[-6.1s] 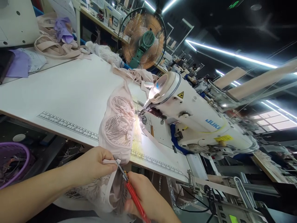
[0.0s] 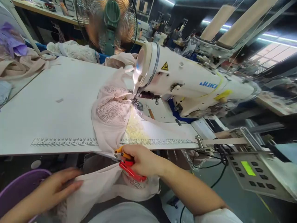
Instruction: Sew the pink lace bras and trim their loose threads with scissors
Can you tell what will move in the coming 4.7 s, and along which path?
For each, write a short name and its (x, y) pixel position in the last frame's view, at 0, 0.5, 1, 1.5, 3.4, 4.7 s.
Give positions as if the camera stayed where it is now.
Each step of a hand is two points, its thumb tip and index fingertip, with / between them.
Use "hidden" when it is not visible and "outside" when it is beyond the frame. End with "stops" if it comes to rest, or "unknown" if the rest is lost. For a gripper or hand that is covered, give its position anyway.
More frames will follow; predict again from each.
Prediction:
scissors with red and orange handles: (122, 160) (115, 160) (110, 157) (110, 160) (148, 189) (130, 187)
pink lace bra: (107, 186) (124, 185) (125, 184) (126, 186) (110, 204) (96, 191)
left hand: (85, 185)/(86, 179) (113, 171)/(110, 174) (114, 170)/(109, 169) (116, 170)/(112, 164) (107, 202)/(110, 203) (63, 189)/(78, 181)
right hand: (125, 168)/(132, 162) (122, 170)/(129, 162) (118, 167)/(127, 160) (118, 170)/(125, 161) (137, 196)/(139, 200) (135, 187)/(140, 182)

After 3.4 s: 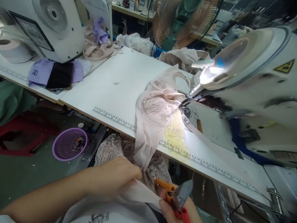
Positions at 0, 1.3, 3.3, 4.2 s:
scissors with red and orange handles: (175, 199) (155, 184) (204, 147) (204, 147)
pink lace bra: (135, 186) (128, 167) (134, 163) (136, 163)
left hand: (132, 182)/(135, 184) (105, 150)/(116, 150) unknown
right hand: (164, 198)/(163, 203) (163, 188)/(172, 188) (137, 176)/(143, 158) (143, 173)/(146, 179)

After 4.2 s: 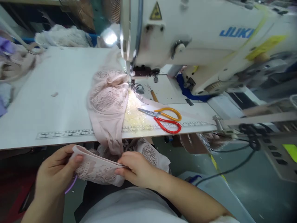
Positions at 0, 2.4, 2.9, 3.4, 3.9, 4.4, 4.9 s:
scissors with red and orange handles: (161, 116) (161, 116) (161, 116) (161, 118) (154, 146) (136, 154) hidden
pink lace bra: (102, 168) (111, 169) (110, 167) (110, 169) (118, 177) stops
right hand: (114, 173)/(121, 175) (154, 156)/(152, 156) (154, 151)/(151, 152) (171, 126)/(167, 121) (142, 159)/(146, 148) (116, 168)/(128, 155) unknown

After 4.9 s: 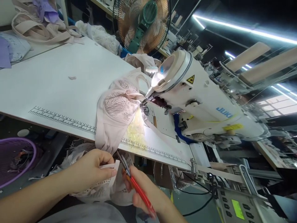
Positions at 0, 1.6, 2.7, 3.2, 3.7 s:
scissors with red and orange handles: hidden (106, 189) (124, 180) (135, 175) (129, 175)
pink lace bra: (107, 185) (90, 179) (87, 187) (90, 178) (88, 179)
left hand: (117, 170)/(106, 174) (92, 154)/(85, 155) (92, 169)/(81, 178) unknown

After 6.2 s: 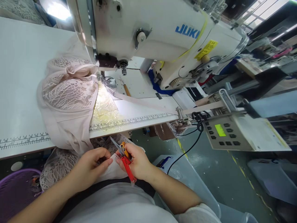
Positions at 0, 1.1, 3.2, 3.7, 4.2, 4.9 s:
scissors with red and orange handles: (124, 156) (124, 166) (136, 192) (130, 171) (123, 159) (126, 156)
pink lace bra: (100, 167) (83, 177) (85, 187) (84, 182) (98, 165) (98, 164)
left hand: (112, 157)/(108, 165) (58, 172)/(59, 177) unknown
right hand: (116, 162)/(122, 159) (122, 162)/(117, 163) (127, 184)/(126, 192) (121, 172)/(128, 174) (116, 165)/(123, 164) (113, 163)/(123, 158)

